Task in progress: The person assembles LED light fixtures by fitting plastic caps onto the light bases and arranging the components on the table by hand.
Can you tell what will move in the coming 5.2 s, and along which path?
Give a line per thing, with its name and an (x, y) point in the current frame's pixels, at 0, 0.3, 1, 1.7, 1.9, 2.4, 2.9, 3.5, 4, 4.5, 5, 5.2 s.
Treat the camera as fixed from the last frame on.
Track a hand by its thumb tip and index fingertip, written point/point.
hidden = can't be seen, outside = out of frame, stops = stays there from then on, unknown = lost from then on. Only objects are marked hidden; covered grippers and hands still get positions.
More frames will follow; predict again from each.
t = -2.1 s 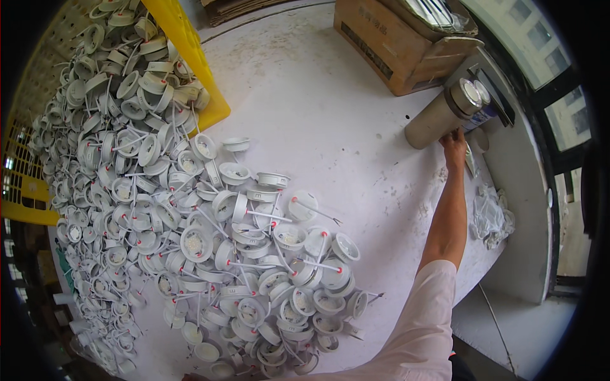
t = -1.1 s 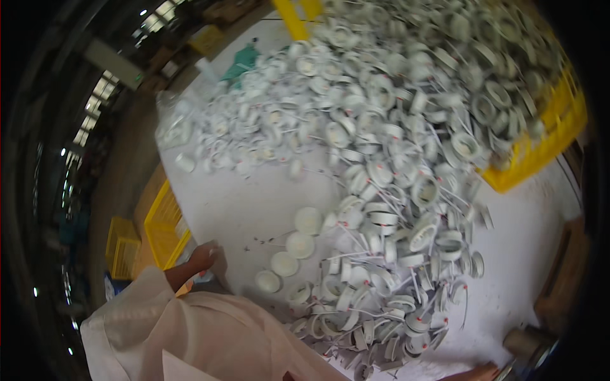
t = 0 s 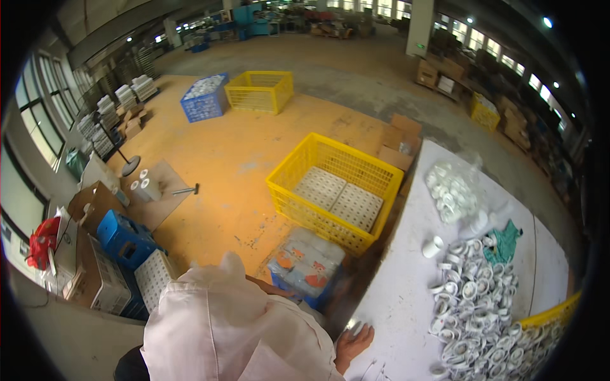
white LED light base with wire: hidden hidden (433, 308) (433, 308) (433, 308) (417, 310) (382, 303) (380, 260) (399, 237) (433, 232) (432, 246) (427, 258)
stack of white plastic caps: (433, 247) (433, 247) (433, 247) (433, 247) (433, 247) (433, 247) (433, 247) (433, 247) (433, 247) (433, 247) (432, 252) (426, 262)
left hand: (300, 285)/(298, 279) (294, 287)/(290, 288) (372, 261)/(372, 261) (399, 264)/(401, 264) (397, 265)/(400, 265) (394, 264)/(398, 264) (378, 282)/(396, 286) (379, 250)/(381, 258) (396, 232)/(398, 243) (431, 224)/(432, 235) (433, 237)/(433, 248) (427, 248)/(428, 258)
right hand: (352, 332)/(367, 326) (350, 322)/(367, 318) (337, 325)/(356, 322) (365, 299)/(376, 301) (406, 298)/(416, 307) (420, 304)/(421, 307) (387, 297)/(390, 296) (393, 262)/(400, 264) (397, 260)/(409, 266) (414, 259)/(433, 271) (417, 258)/(434, 265) (410, 268)/(427, 275)

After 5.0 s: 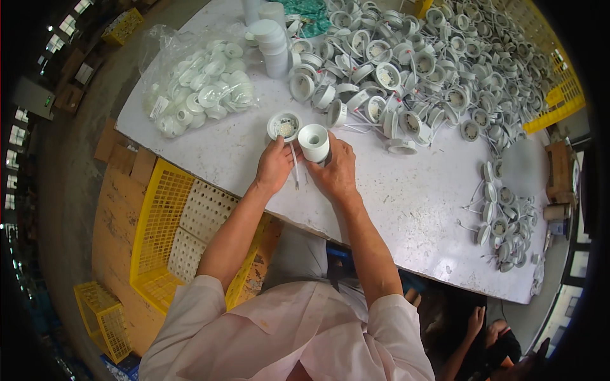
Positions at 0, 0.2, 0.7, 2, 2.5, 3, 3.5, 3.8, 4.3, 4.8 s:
white LED light base with wire: (284, 127) (304, 137) (296, 154) (339, 207) (372, 221) (379, 224) (381, 226) (382, 230) (371, 232) (367, 233)
stack of white plastic caps: (314, 143) (334, 157) (363, 182) stops
white plastic reflector cap: hidden hidden hidden (395, 215) (394, 252) (393, 257) (392, 258) (403, 253) (407, 254) (406, 258)
left hand: (278, 134)/(294, 131) (299, 147)/(313, 143) (296, 172)/(306, 162) (347, 237)/(349, 217) (387, 247)/(387, 235) (393, 250)/(392, 236) (394, 249)/(392, 233) (392, 253)/(394, 237) (381, 243)/(382, 238) (379, 244)/(380, 239)
right hand: (311, 164)/(329, 133) (330, 177)/(346, 149) (366, 199)/(383, 180) (404, 218)/(403, 213) (395, 257)/(409, 243) (385, 264)/(408, 242) (379, 264)/(404, 241) (391, 263)/(411, 244) (396, 264)/(414, 246) (395, 268)/(414, 250)

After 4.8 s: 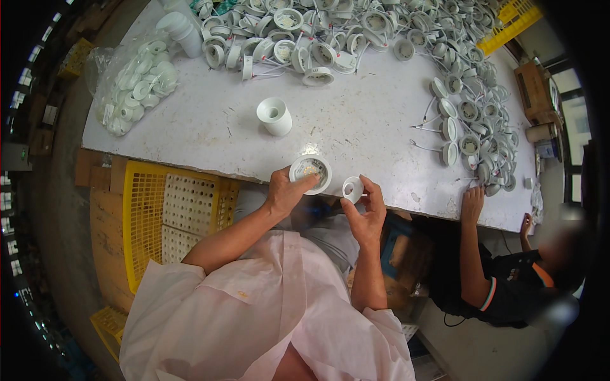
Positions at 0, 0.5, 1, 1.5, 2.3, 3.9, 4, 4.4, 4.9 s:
white LED light base with wire: (311, 173) (308, 173) (314, 176) (320, 179) (322, 179) (426, 97) stops
white LED light base with wire: (404, 49) (404, 49) (404, 49) (404, 49) (404, 49) (404, 49) (404, 49) (403, 50) (428, 72)
white plastic reflector cap: (353, 189) (354, 187) (329, 178) (320, 179) (322, 179) (426, 97) stops
left hand: (316, 177)/(317, 172) (313, 177)/(313, 171) (301, 168)/(314, 180) (314, 185)/(320, 177) (317, 186)/(324, 183) (315, 179)/(321, 172) (315, 179)/(320, 172) (314, 181)/(322, 175) (321, 179)/(326, 171)
right hand: (342, 202)/(360, 178) (343, 201)/(361, 177) (323, 194)/(339, 163) (332, 185)/(338, 166) (330, 186)/(344, 167) (418, 94)/(430, 85) (419, 91)/(431, 82) (407, 58)/(414, 57) (438, 82)/(435, 75)

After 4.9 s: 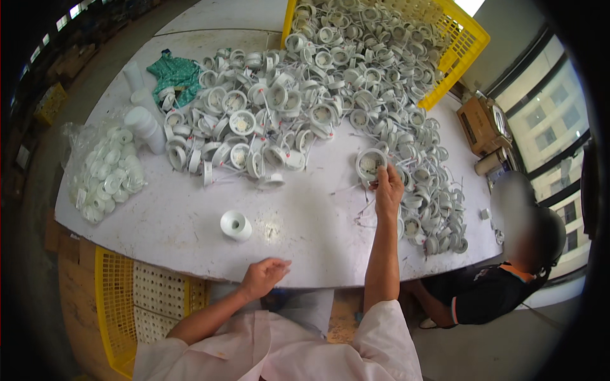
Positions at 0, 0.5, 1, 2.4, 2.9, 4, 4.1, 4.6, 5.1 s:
white LED light base with wire: (371, 165) (329, 272) (294, 271) (231, 259) (227, 251) (249, 268) (250, 268) (252, 268) (268, 271)
white plastic reflector cap: hidden hidden hidden (234, 219) (245, 242) (249, 268) (249, 267) (252, 268) (269, 271)
left hand: (283, 272)/(287, 264) (322, 286)/(323, 261) (296, 285)/(294, 271) (236, 269)/(240, 263) (231, 261)/(238, 257) (246, 273)/(251, 267) (247, 272)/(251, 268) (249, 274)/(254, 269) (266, 276)/(266, 274)
right hand: (381, 168)/(379, 160) (341, 255)/(335, 242) (304, 262)/(302, 252) (240, 226)/(246, 202) (255, 249)/(260, 220) (263, 262)/(261, 251) (262, 262)/(261, 251) (263, 265)/(265, 252) (268, 284)/(268, 254)

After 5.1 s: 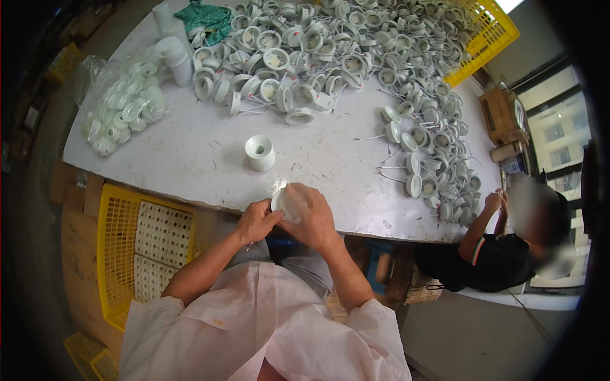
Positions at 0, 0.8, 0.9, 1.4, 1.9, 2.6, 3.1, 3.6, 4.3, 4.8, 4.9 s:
white LED light base with wire: (287, 204) (384, 98) (383, 92) (389, 97) stops
white LED light base with wire: hidden hidden hidden hidden (412, 116) (415, 129) (336, 205) (306, 191) (256, 194) stops
white plastic reflector cap: (288, 204) (385, 97) (384, 92) (389, 97) stops
left hand: (282, 213)/(282, 212) (294, 200)/(295, 189) (292, 201)/(295, 191) (291, 206)/(296, 195) (293, 204)/(298, 191) (313, 201)/(314, 181) (321, 213)/(325, 194) (298, 212)/(303, 199) (252, 206)/(258, 205) (248, 207)/(254, 204) (247, 206)/(254, 202)
right hand: (284, 221)/(289, 186) (374, 108)/(384, 93) (374, 101)/(384, 88) (385, 101)/(396, 96) (412, 113)/(419, 113) (427, 125)/(426, 123) (340, 187)/(333, 178) (314, 191)/(310, 178) (270, 161)/(281, 134) (261, 161)/(270, 130) (263, 160)/(272, 130)

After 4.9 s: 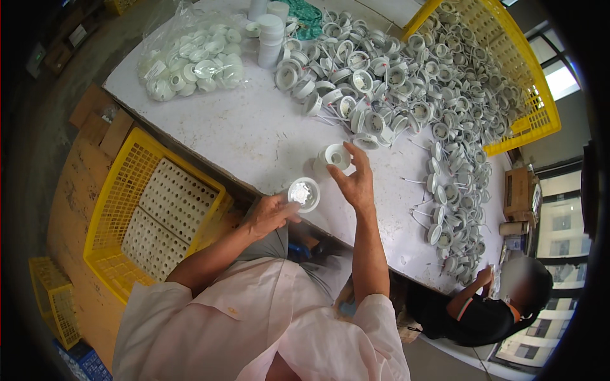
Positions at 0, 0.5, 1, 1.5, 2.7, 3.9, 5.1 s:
white LED light base with wire: (303, 194) (311, 191) (317, 203) (315, 207) (329, 216) (426, 158) hidden
white plastic reflector cap: (337, 156) (320, 196) (317, 203) (316, 207) (330, 216) (426, 158) hidden
left hand: (296, 206)/(300, 203) (303, 201)/(309, 202) (309, 209)/(312, 209) (307, 213)/(309, 211) (321, 220)/(316, 222) (325, 223)/(330, 212) (278, 36)/(276, 31)
right hand: (327, 169)/(344, 146) (315, 212)/(328, 182) (325, 207)/(330, 190) (324, 208)/(325, 195) (320, 236)/(345, 205) (421, 162)/(430, 152) (372, 204)/(378, 193)

